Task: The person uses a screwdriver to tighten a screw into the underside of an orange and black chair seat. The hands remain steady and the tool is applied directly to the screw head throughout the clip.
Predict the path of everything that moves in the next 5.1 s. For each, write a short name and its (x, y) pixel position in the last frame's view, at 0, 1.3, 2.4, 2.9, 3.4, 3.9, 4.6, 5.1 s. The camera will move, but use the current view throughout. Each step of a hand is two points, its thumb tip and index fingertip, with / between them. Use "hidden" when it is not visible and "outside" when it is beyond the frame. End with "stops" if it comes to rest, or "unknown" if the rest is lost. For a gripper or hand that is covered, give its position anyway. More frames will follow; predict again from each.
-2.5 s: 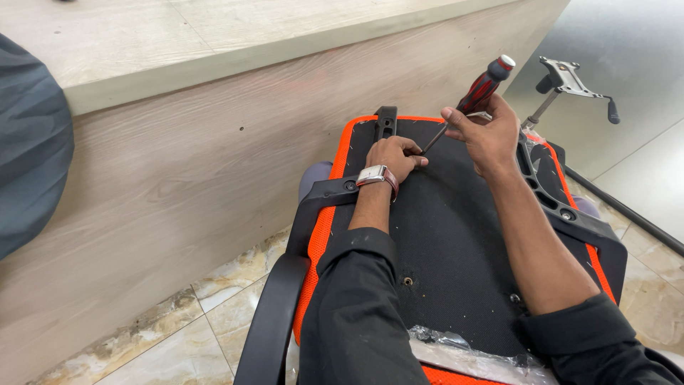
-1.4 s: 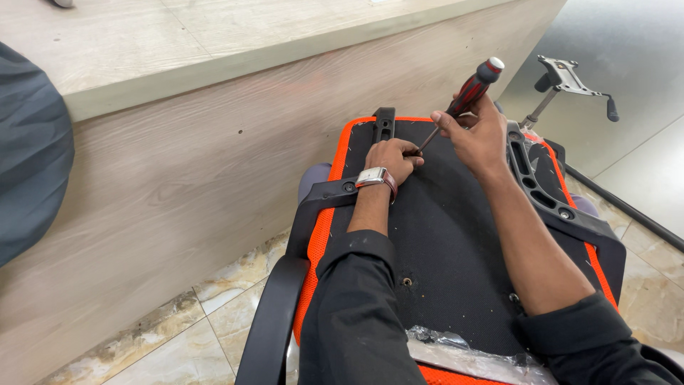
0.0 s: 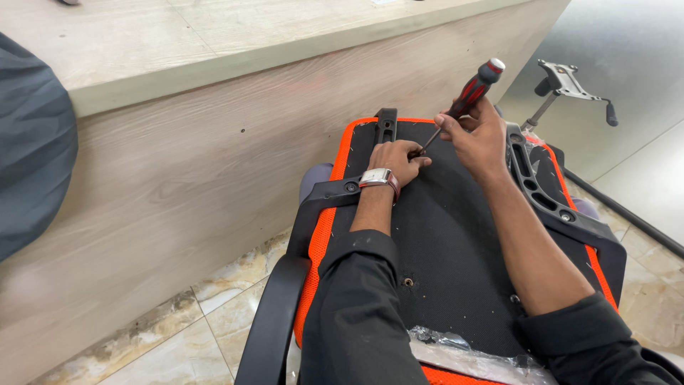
red and black screwdriver: (464, 103) (464, 102) (458, 103) (460, 105) (448, 101) (455, 101) (454, 105) (468, 101)
left hand: (430, 161)/(422, 156) (423, 166)/(423, 154) (416, 160)/(423, 152) (418, 160)/(424, 156) (420, 161)/(418, 153) stops
right hand: (441, 116)/(455, 101) (440, 118)/(463, 93) (438, 119)/(449, 101) (437, 123)/(444, 102) (433, 122)/(440, 98) (442, 123)/(449, 90) (429, 126)/(438, 105) (449, 118)/(461, 91)

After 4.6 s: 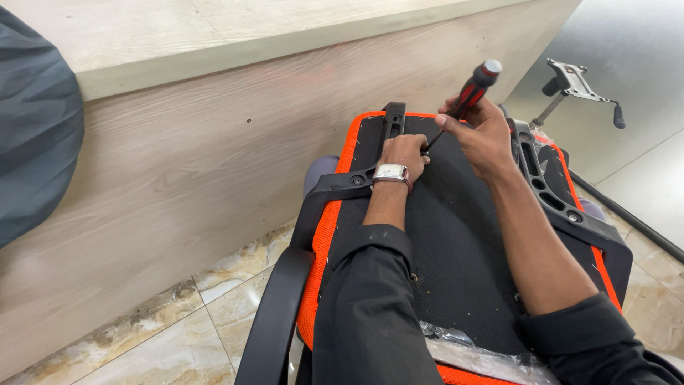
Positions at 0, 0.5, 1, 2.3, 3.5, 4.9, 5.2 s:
red and black screwdriver: (465, 101) (479, 97) (477, 96) (469, 100) stops
right hand: (438, 122)/(448, 100) (459, 114)/(472, 87) (457, 114)/(467, 90) (443, 119)/(468, 95) (450, 113)/(463, 86) (440, 115)/(457, 97) (449, 116)/(457, 87)

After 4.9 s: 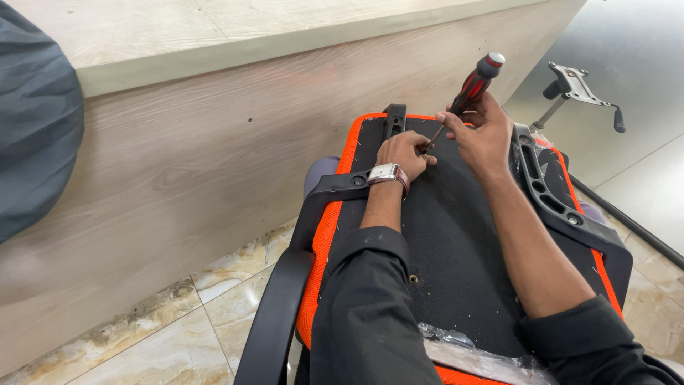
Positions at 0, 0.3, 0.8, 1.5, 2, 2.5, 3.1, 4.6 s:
right hand: (441, 117)/(459, 99) (450, 118)/(458, 90) (449, 119)/(456, 85) (446, 117)/(455, 94) (442, 119)/(451, 94) (454, 118)/(459, 91) (446, 119)/(455, 93) (439, 116)/(458, 102)

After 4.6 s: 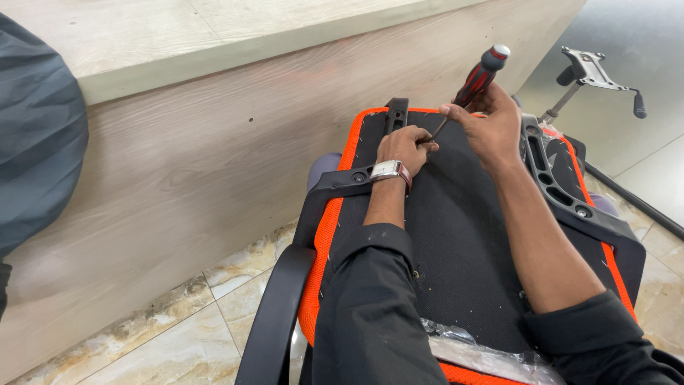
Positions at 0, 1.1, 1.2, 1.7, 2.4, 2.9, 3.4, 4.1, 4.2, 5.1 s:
red and black screwdriver: (468, 91) (471, 89) (472, 92) (461, 92) (465, 92) (454, 93) (466, 96) (462, 88) stops
right hand: (441, 109)/(460, 95) (444, 110)/(459, 100) (449, 110)/(458, 89) (436, 110)/(450, 86) (450, 113)/(454, 87) (446, 118)/(450, 88) (447, 114)/(455, 84) (441, 111)/(457, 90) (436, 111)/(455, 93) (449, 114)/(459, 78)

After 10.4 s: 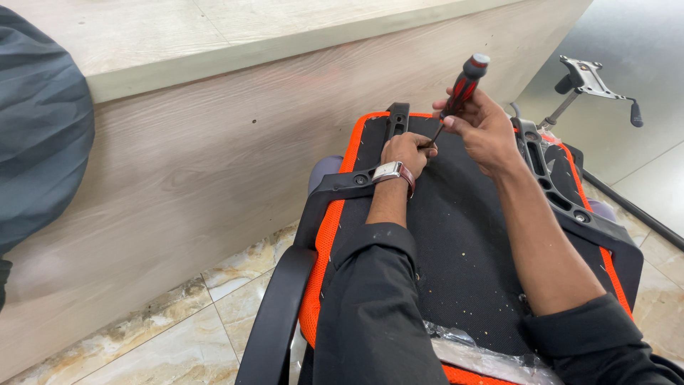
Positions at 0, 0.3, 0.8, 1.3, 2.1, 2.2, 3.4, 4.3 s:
right hand: (446, 121)/(449, 91) (432, 124)/(450, 111) (434, 122)/(447, 103) (441, 124)/(454, 102) (445, 123)/(448, 98) (444, 123)/(447, 96) (437, 126)/(451, 99) (443, 126)/(447, 96)

